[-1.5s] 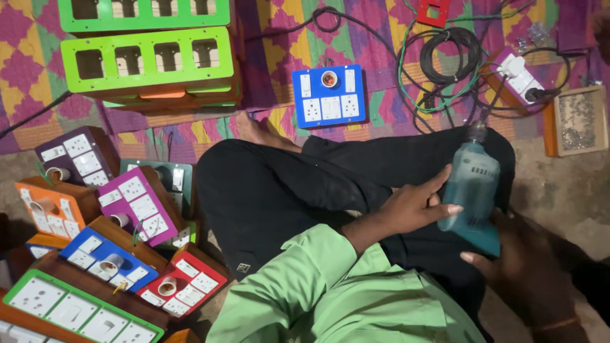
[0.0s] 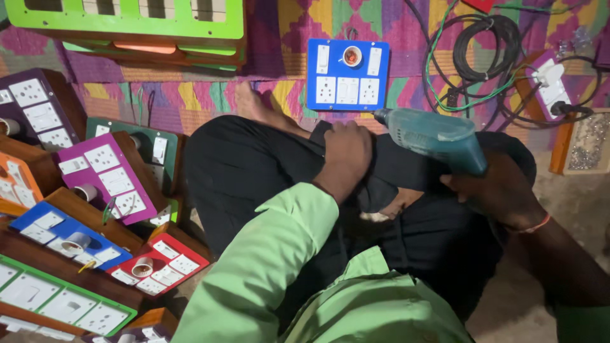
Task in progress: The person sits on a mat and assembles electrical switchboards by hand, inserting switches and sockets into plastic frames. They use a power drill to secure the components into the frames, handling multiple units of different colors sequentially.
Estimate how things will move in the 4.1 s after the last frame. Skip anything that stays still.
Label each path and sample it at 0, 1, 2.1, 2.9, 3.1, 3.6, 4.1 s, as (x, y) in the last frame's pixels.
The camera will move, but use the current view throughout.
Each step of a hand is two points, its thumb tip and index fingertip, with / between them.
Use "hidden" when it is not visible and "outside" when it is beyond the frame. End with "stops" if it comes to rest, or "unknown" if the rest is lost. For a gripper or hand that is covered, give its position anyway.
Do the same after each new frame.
teal power drill: (437, 138) (435, 128) (434, 118) (430, 111) (426, 106) (419, 102) (418, 111)
left hand: (367, 139)/(362, 135) (365, 139)/(363, 114) (370, 138)/(362, 118) (370, 139)/(364, 125) (370, 135)/(362, 111) (370, 133)/(363, 113) (364, 123)/(359, 108)
right hand: (448, 181)/(447, 174) (445, 171)/(452, 170) (448, 156)/(446, 159) (446, 148)/(456, 150) (442, 141)/(453, 147) (434, 135)/(452, 141) (429, 148)/(444, 151)

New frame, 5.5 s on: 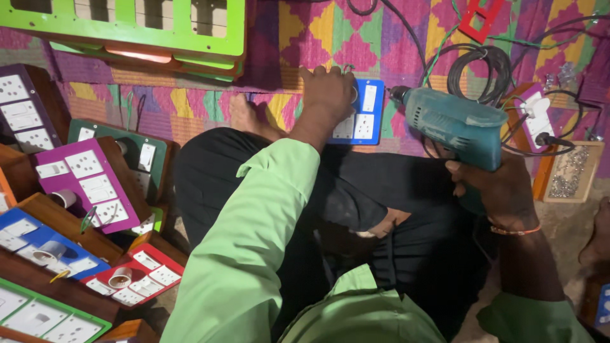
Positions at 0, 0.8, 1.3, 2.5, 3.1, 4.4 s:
teal power drill: (456, 126) (448, 125) (449, 101) (439, 99) stops
left hand: (349, 107)/(347, 83) (364, 114)/(367, 83) (359, 100)/(371, 81) (361, 99)/(370, 85) (363, 90)/(371, 83) (362, 93)/(371, 84)
right hand: (451, 166)/(454, 157) (445, 165)/(450, 154) (451, 139)/(454, 139) (438, 135)/(442, 135) (444, 136)/(449, 133) (443, 136)/(449, 133)

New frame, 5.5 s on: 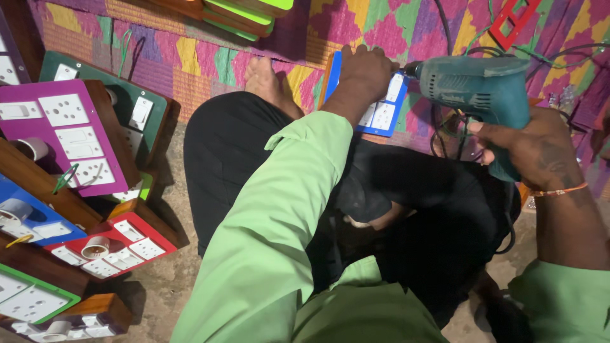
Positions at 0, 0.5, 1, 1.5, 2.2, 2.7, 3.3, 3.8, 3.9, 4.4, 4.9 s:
teal power drill: (475, 88) (476, 81) (482, 71) (476, 70) (491, 82) (498, 145) (468, 157) (434, 154) stops
blue switchboard with bulb holder: (365, 93) (366, 93) (366, 93) (364, 92) (364, 93) (363, 95) (378, 88) (387, 85) stops
left hand: (388, 71)/(395, 68) (382, 72)/(384, 68) (381, 68)/(382, 66) (381, 68)/(383, 64) (376, 86)/(383, 70) (343, 20)/outside (349, 87)/(341, 31) (350, 76)/(346, 53) stops
right hand: (474, 129)/(479, 123) (475, 126)/(481, 128) (490, 111)/(505, 113) (489, 112)/(488, 106) (488, 120)/(483, 112) (488, 189)/(489, 180) (460, 199)/(465, 195) (432, 194)/(441, 200) (432, 196)/(439, 202) (429, 197)/(434, 198) (429, 195)/(436, 194)

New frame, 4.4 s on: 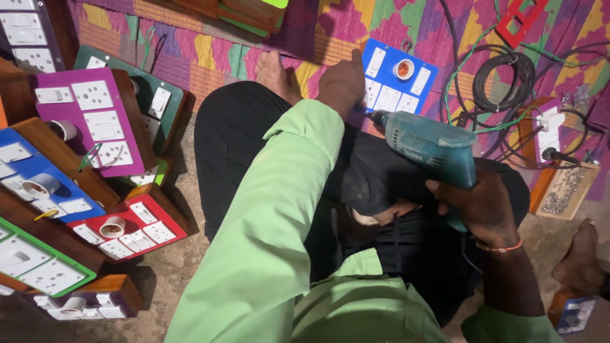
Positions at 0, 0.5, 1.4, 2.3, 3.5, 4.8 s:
teal power drill: (433, 146) (433, 144) (424, 134) (424, 127) (476, 67) (453, 60)
left hand: (357, 72)/(351, 50) (357, 73)/(352, 50) (360, 65)/(354, 59) (363, 68)/(357, 56) (376, 78)/(380, 39) (373, 69)/(382, 41)
right hand: (431, 187)/(437, 190) (431, 186)/(439, 186) (423, 174)/(433, 170) (420, 164)/(434, 155) (471, 107)/(476, 96) (448, 97)/(455, 85)

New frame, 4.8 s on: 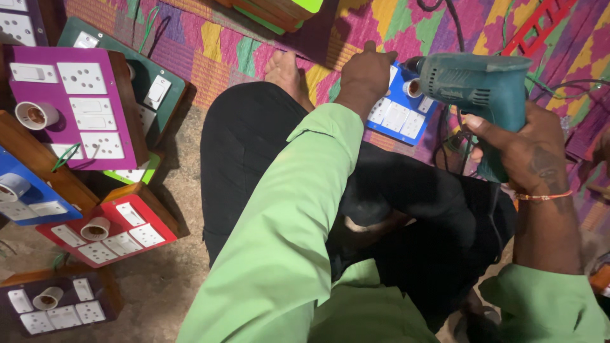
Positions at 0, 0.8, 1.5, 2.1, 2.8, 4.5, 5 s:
teal power drill: (477, 86) (482, 58) (478, 50) (477, 48) (553, 203) hidden (527, 222)
blue switchboard with bulb holder: (402, 102) (403, 101) (403, 102) (404, 100) (402, 102) outside outside
left hand: (382, 79)/(394, 52) (383, 80)/(384, 53) (382, 83)/(383, 54) (383, 86)/(384, 54) (395, 101)/(405, 63) outside outside
right hand: (468, 122)/(474, 110) (480, 96)/(489, 88) (477, 86)/(486, 84) (482, 87)/(491, 75) (535, 237)/(537, 225) unknown

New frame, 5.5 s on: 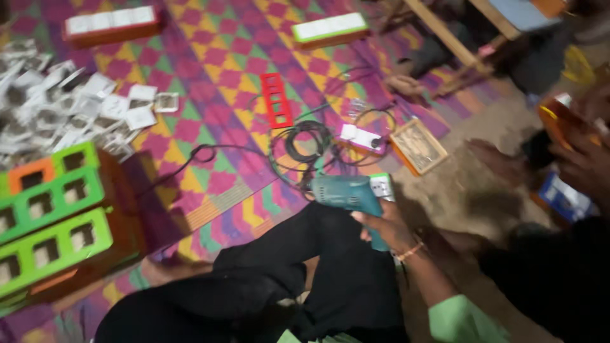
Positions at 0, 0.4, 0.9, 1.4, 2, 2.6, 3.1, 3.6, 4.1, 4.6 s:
teal power drill: (349, 195) (345, 202) (324, 225) (301, 248) (304, 249) (311, 245) (313, 245) (313, 243) (316, 242) (318, 249)
long green switchboard: (383, 191) (383, 191) (383, 191) (383, 191) (389, 208) (413, 176) (381, 125) (234, 156) (207, 209) (213, 212)
right hand: (357, 215)/(355, 209) (348, 229)/(357, 210) (337, 262)/(341, 217) (450, 222)/(455, 218) (387, 232)/(405, 206) (425, 189)/(475, 141) (393, 159)/(413, 95) (277, 184)/(248, 133) (245, 223)/(200, 196) (245, 224)/(207, 194)

